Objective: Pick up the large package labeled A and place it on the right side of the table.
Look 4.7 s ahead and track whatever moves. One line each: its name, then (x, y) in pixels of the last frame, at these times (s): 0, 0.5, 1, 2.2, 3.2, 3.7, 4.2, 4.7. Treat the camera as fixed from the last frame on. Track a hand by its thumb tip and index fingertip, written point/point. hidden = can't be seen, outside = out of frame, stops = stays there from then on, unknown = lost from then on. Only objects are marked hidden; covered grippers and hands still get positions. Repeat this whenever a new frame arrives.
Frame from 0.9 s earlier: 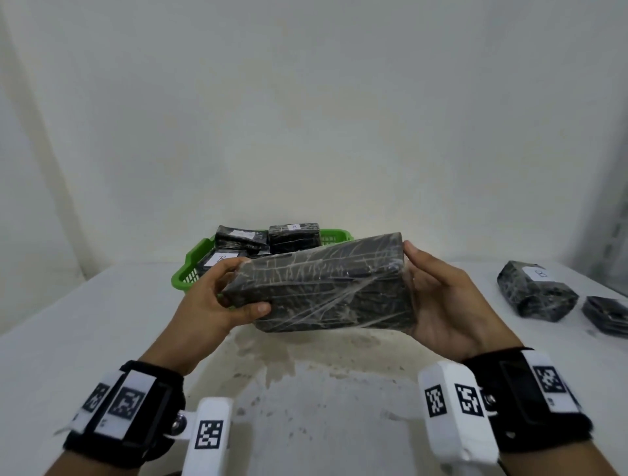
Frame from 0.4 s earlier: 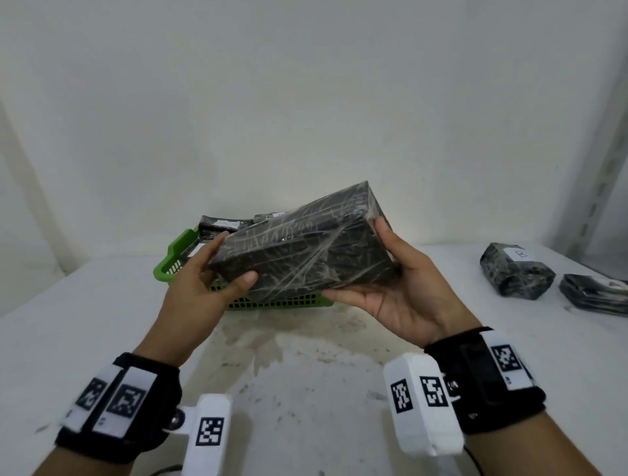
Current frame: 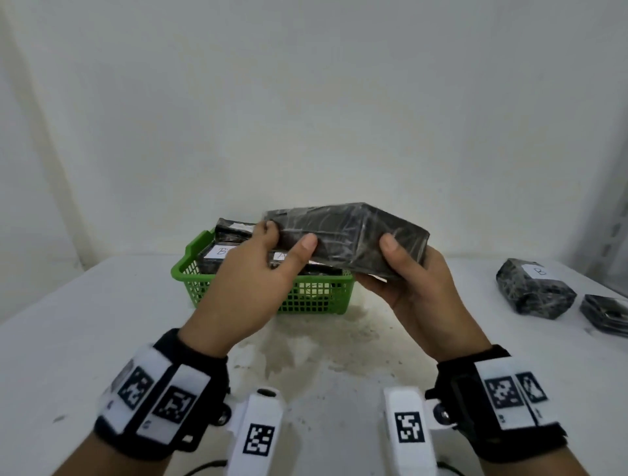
large black wrapped package labeled A: (348, 238) (338, 247) (336, 253) (333, 254) (344, 260) (324, 238) (342, 223) (342, 264)
left hand: (315, 234)/(301, 235) (326, 268)/(316, 224) (326, 264)/(314, 221) (331, 283)/(307, 216) (356, 318)/(315, 216) (317, 271)/(295, 219) (299, 267)/(295, 208) (325, 265)/(302, 216)
right hand: (373, 238)/(364, 225) (338, 279)/(363, 216) (337, 261)/(343, 228) (345, 276)/(351, 221) (357, 256)/(342, 251) (372, 222)/(343, 211) (399, 223)/(357, 221) (346, 256)/(351, 220)

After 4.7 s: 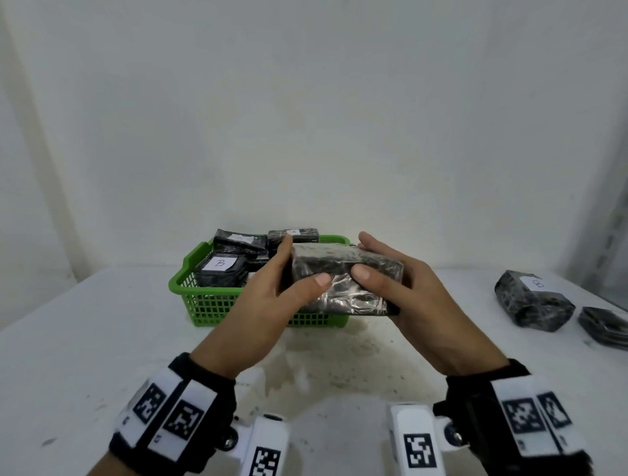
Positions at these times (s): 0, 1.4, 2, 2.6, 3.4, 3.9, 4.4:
large black wrapped package labeled A: (345, 279) (350, 278) (308, 244) (370, 256) outside outside outside
left hand: (329, 280)/(304, 229) (342, 284)/(302, 235) (285, 246)/(301, 236) (288, 210)/(309, 222) (562, 327)/(535, 346) (553, 321)/(519, 333) (557, 319)/(531, 337)
right hand: (351, 271)/(354, 233) (338, 279)/(359, 240) (342, 306)/(367, 222) (422, 241)/(411, 248) outside outside outside

